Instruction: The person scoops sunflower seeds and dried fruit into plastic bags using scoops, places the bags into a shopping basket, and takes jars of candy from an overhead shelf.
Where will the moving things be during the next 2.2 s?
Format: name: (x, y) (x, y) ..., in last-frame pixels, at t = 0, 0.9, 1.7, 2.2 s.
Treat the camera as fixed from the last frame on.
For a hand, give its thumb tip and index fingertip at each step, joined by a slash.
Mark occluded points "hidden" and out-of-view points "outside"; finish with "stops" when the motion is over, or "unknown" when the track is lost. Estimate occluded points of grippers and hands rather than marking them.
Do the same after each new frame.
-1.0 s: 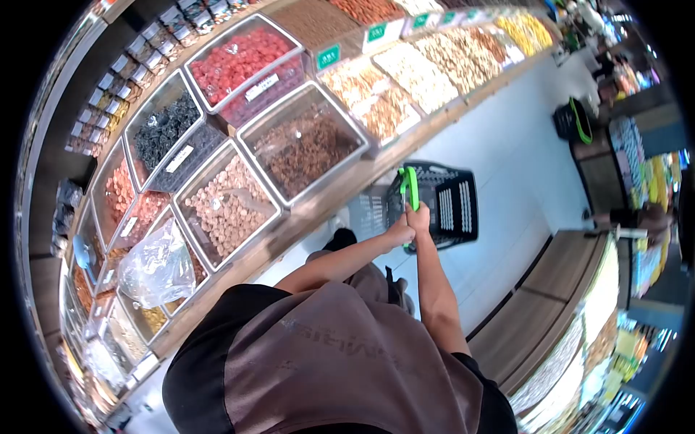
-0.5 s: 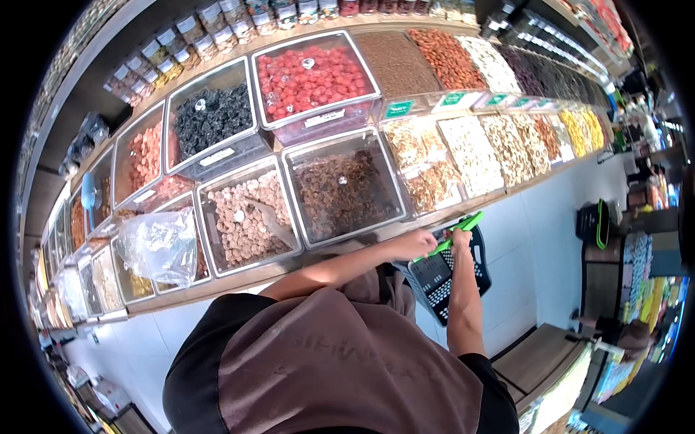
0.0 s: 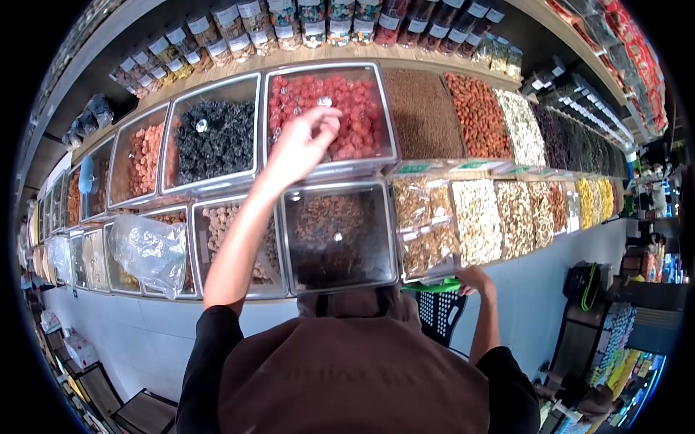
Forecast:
clear jar of multicolored pebble candy: (341, 10) (346, 6) (411, 305) (419, 376)
clear jar of multicolored pebble candy: (368, 10) (372, 0) (449, 321) (426, 394)
left hand: (333, 127)/(338, 115) outside (413, 266)/(424, 266) (439, 361)/(442, 357)
right hand: (455, 270)/(461, 283) (361, 10)/(364, 2) (456, 290)/(441, 278) (455, 386)/(440, 374)

